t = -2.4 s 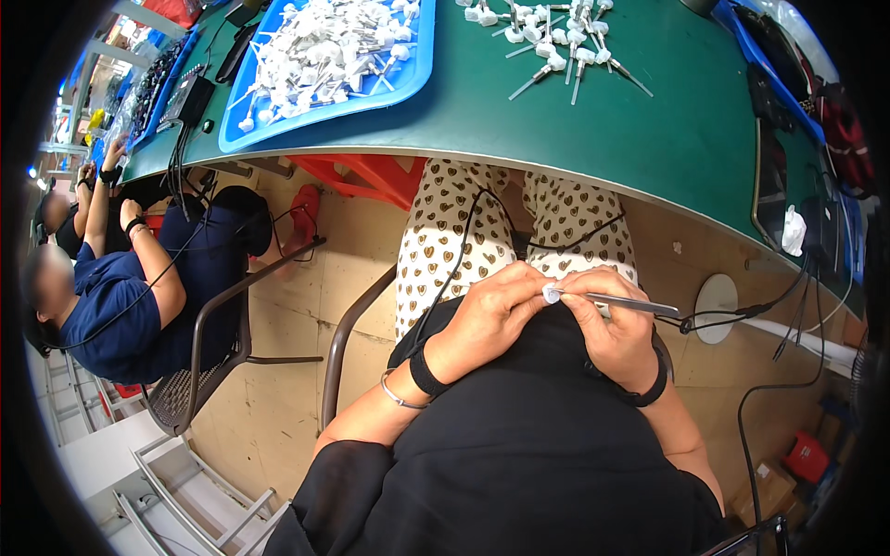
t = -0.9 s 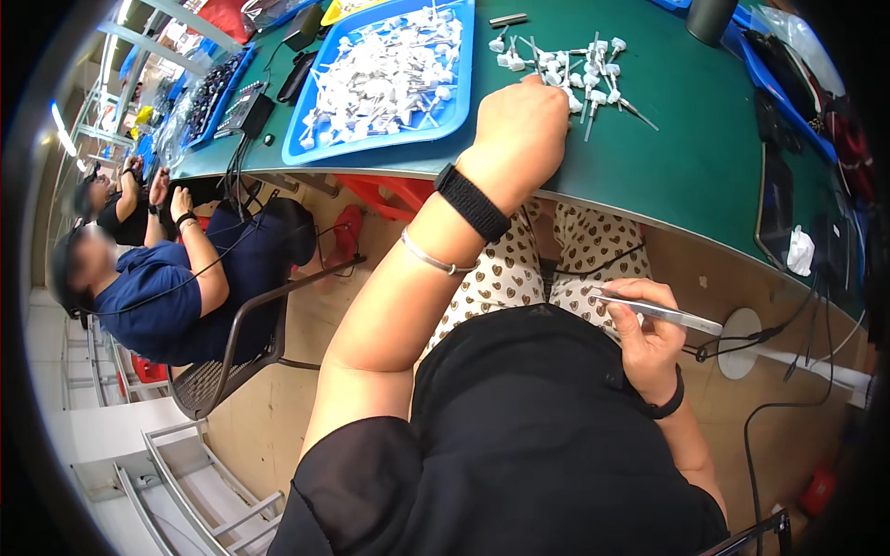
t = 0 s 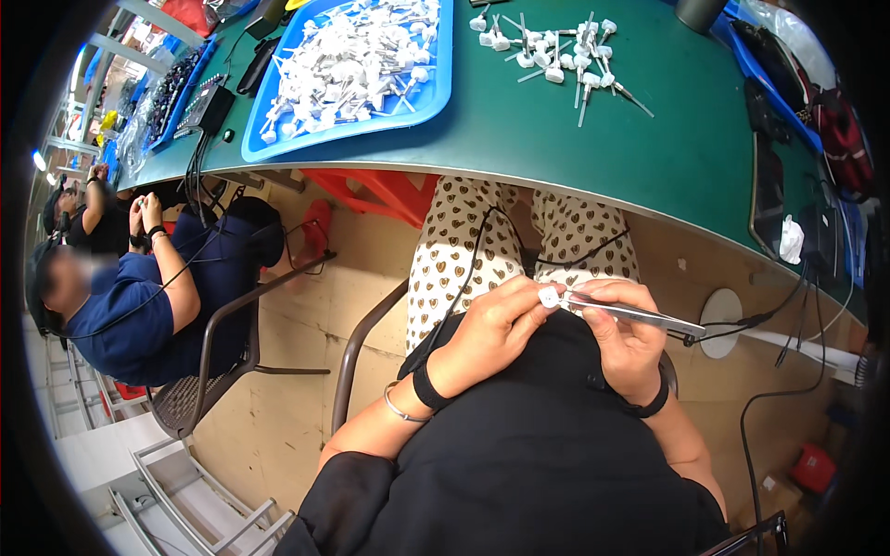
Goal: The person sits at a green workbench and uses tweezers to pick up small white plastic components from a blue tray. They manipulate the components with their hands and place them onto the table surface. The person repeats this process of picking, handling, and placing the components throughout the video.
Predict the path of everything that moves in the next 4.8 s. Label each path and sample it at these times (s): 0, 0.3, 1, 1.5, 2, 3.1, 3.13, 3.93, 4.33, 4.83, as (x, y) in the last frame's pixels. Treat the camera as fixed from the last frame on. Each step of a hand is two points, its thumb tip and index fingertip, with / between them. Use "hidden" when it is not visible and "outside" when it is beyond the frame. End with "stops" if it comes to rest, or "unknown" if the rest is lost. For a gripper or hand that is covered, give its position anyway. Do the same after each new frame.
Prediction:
left hand: (548, 306)/(560, 287) (548, 309)/(556, 297) (549, 311)/(553, 302) (548, 313)/(553, 303) (548, 311)/(558, 298) (553, 310)/(564, 295) stops

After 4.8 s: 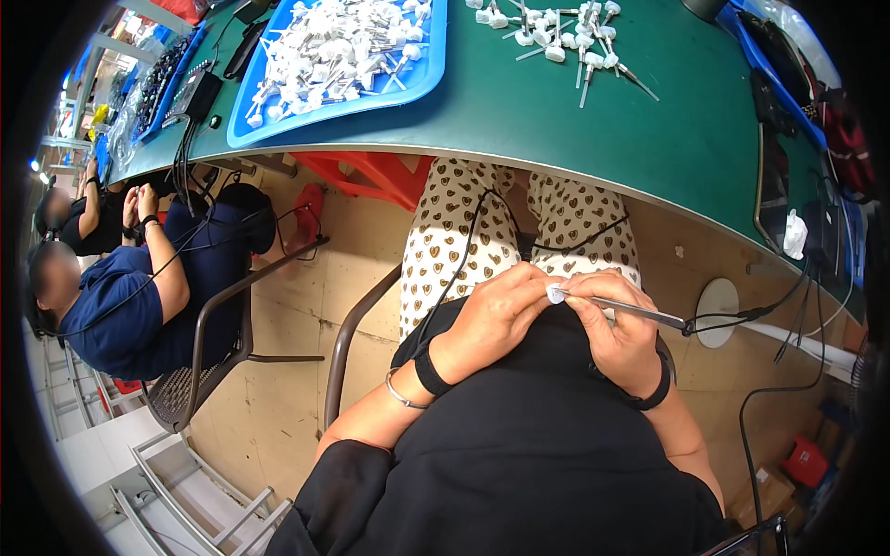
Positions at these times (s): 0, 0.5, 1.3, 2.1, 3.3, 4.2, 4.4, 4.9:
metal tweezers: (624, 309) (611, 320) (639, 296) (587, 279) (610, 277) (683, 277) (686, 284) (703, 284)
white plastic pump component: (555, 293) (553, 294) (545, 285) (552, 274) (549, 284) hidden hidden hidden
white plastic pump component: (622, 68) (622, 68) (622, 68) (622, 68) (622, 68) (622, 68) (629, 74) (586, 199)
left hand: (549, 300)/(563, 281) (547, 300)/(562, 285) (548, 292)/(564, 270) (555, 304)/(566, 260) (550, 305)/(554, 275) (594, 66)/(604, 55) (593, 56)/(601, 48) (592, 230)/(593, 176)
right hand: (567, 297)/(574, 288) (564, 301)/(569, 296) (585, 294)/(593, 278) (558, 297)/(551, 283) (577, 283)/(568, 264) (640, 279)/(643, 258) (640, 285)/(644, 263) (678, 292)/(670, 256)

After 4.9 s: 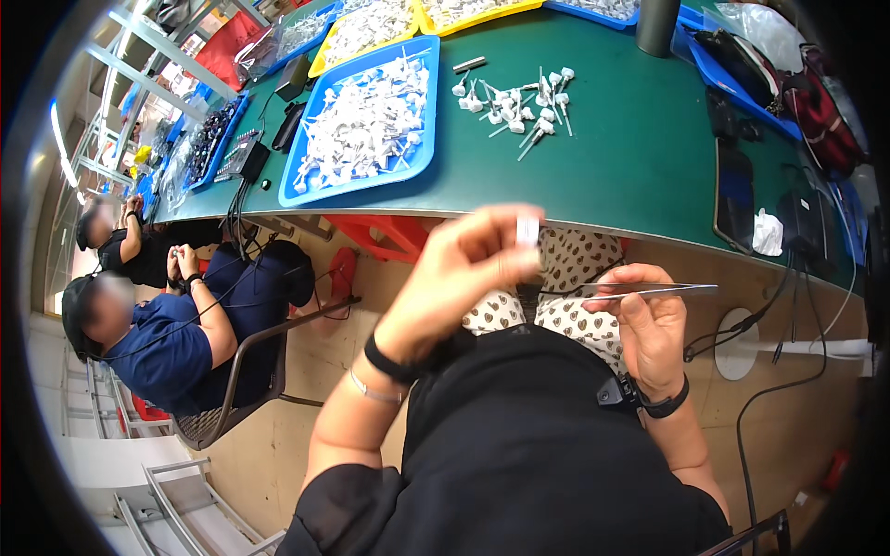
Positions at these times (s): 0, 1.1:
metal tweezers: (651, 289) (587, 305)
white plastic pump component: (527, 232) (535, 306)
left hand: (535, 254)/(539, 216) (534, 310)/(534, 303)
right hand: (627, 299)/(618, 271) (542, 306)/(542, 294)

